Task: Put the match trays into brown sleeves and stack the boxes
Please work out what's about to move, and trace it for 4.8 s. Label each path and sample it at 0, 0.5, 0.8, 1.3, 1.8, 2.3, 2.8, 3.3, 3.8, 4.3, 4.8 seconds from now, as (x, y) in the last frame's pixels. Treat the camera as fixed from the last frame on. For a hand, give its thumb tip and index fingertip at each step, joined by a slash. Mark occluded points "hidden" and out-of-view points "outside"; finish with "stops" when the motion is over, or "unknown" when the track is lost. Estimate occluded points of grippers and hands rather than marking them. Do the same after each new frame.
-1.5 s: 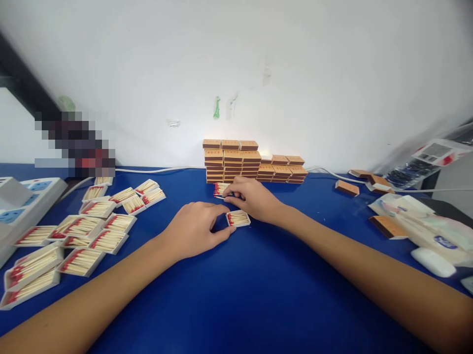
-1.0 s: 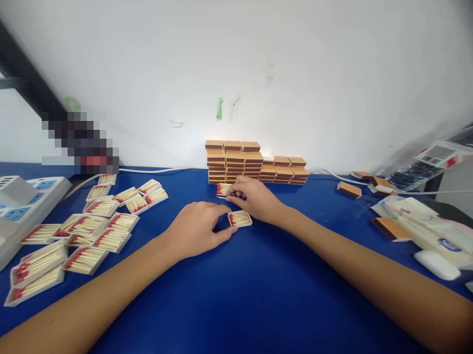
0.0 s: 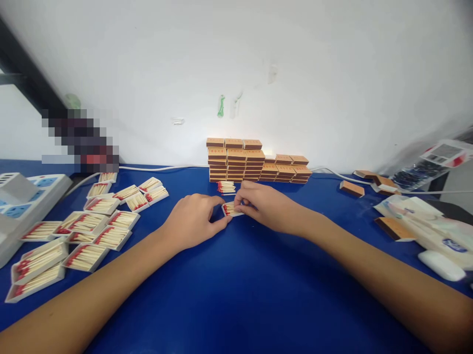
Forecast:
red-tipped match: hidden hidden hidden hidden hidden hidden hidden hidden hidden (229, 191) (229, 203)
right hand: (238, 205)/(240, 210) (235, 195)/(230, 196) (234, 195)/(230, 195) (235, 194)/(227, 192) (235, 194)/(230, 196) (234, 195)/(234, 197) (236, 198)/(238, 201) (237, 193)/(229, 194) (234, 193)/(229, 192) (236, 191)/(236, 194) (230, 205)/(230, 207)

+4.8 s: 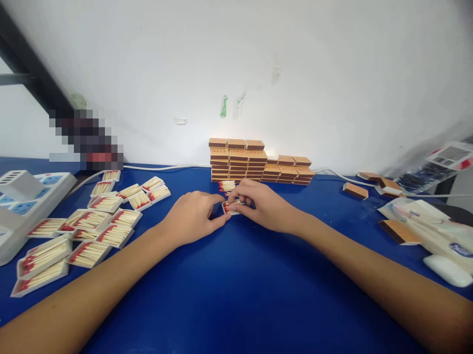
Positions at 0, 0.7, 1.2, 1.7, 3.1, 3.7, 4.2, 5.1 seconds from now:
white match tray: (231, 208) (235, 210) (235, 210) (234, 209) (234, 210) (235, 211) (234, 212) (242, 214)
red-tipped match: hidden (232, 196) (235, 198) (233, 206) hidden hidden hidden hidden
left hand: (228, 214)/(225, 210) (231, 217)/(229, 209) (230, 216)/(228, 207) (229, 217)/(228, 209) (230, 217)/(228, 210) (230, 217)/(228, 209) (230, 218)/(227, 213) (237, 225)/(233, 217)
right hand: (231, 206)/(231, 208) (238, 197)/(238, 196) (242, 195)/(244, 198) (240, 208)/(240, 208) (242, 198)/(244, 202) (243, 197)/(246, 201) (236, 206)/(233, 210) (301, 155)/(298, 157)

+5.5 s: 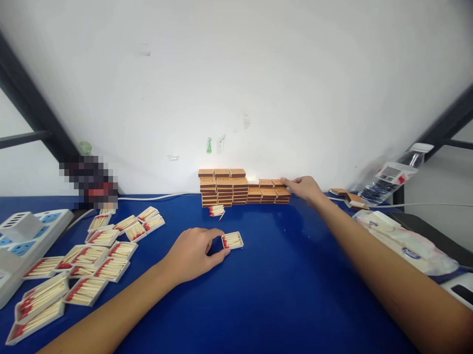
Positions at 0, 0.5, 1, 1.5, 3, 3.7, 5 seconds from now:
white match tray: (232, 240) (226, 225) (242, 237) (252, 219) (256, 231) (251, 225) (247, 212)
brown matchbox sleeve: (280, 182) (261, 215) (252, 225) (242, 236) (231, 235) (229, 230) (233, 217)
left hand: (228, 250)/(225, 243) (222, 233)/(218, 223) (236, 244)/(235, 236) (239, 246)/(233, 236) (225, 242)/(226, 228) (225, 240)/(224, 228) (229, 231)/(222, 217)
right hand: (281, 181)/(288, 190) (261, 210)/(275, 223) (250, 251)/(241, 228) (255, 227)/(252, 216) (263, 232)/(251, 221) (255, 231)/(254, 217) (266, 230)/(267, 199)

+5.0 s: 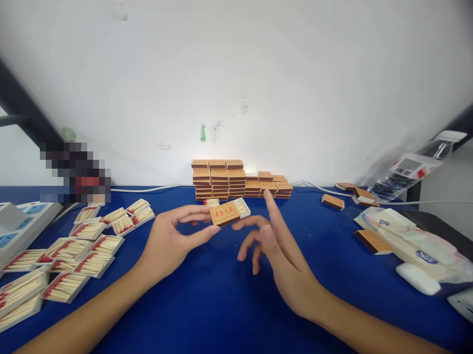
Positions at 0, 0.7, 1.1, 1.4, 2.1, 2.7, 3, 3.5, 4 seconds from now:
brown matchbox sleeve: (225, 213) (231, 224) (218, 206) (200, 171) stops
left hand: (218, 228)/(213, 212) (224, 237)/(223, 216) (209, 219)/(205, 198) (195, 205)/(191, 190) (205, 179)/(198, 172) (210, 178)/(203, 166) (211, 178)/(204, 166) (208, 206)/(207, 200) (197, 225)/(200, 223)
right hand: (258, 230)/(263, 194) (233, 247)/(228, 207) (219, 214)/(216, 197) (203, 177)/(205, 166) (228, 165)/(231, 164) (234, 171)/(244, 167) (232, 175)/(240, 167) (256, 174)/(254, 173) (252, 174)/(256, 178)

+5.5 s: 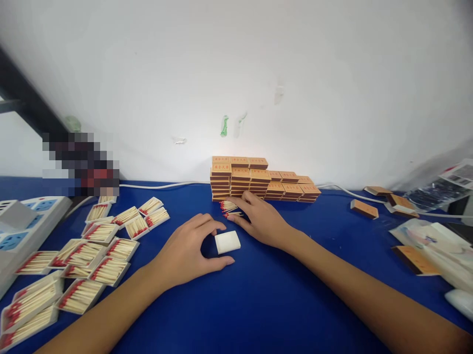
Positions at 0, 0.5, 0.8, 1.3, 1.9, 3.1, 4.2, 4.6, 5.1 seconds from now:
white match tray: (228, 242) (228, 243) (228, 243) (228, 243) (228, 244) (264, 256) (256, 249) stops
small pile of loose matches: (230, 207) (230, 208) (231, 210) (230, 210) (230, 212) (256, 220) stops
red-tipped match: hidden hidden hidden hidden hidden hidden (256, 241) (254, 251) (255, 252)
left hand: (230, 258)/(227, 233) (232, 260)/(229, 237) (232, 259)/(229, 239) (232, 260)/(229, 239) (232, 261)/(229, 240) (263, 274)/(262, 252) (249, 259)/(249, 245) (249, 262)/(250, 248) (249, 261)/(252, 247)
right hand: (230, 217)/(227, 202) (230, 216)/(228, 203) (230, 217)/(230, 207) (231, 217)/(231, 206) (230, 218)/(230, 207) (264, 232)/(261, 230) (266, 235)/(265, 241) (268, 228)/(264, 228) (271, 222)/(270, 224)

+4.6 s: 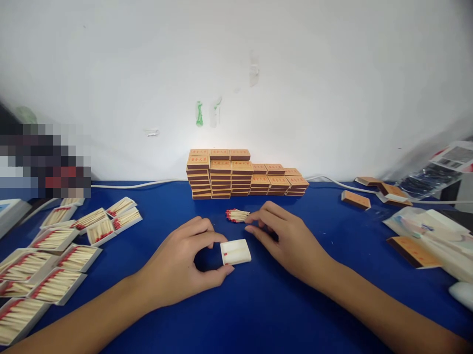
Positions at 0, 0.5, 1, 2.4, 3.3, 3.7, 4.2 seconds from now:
red-tipped match: hidden (244, 224) (244, 226) (235, 247) hidden hidden hidden
red-tipped match: hidden hidden hidden (244, 228) (245, 231) (236, 250) (236, 251)
right hand: (249, 225)/(245, 225) (253, 218)/(254, 220) (257, 226)/(255, 225) (250, 238)/(250, 244) (253, 228)/(255, 230) (248, 241)/(249, 248) (246, 244)/(243, 251)

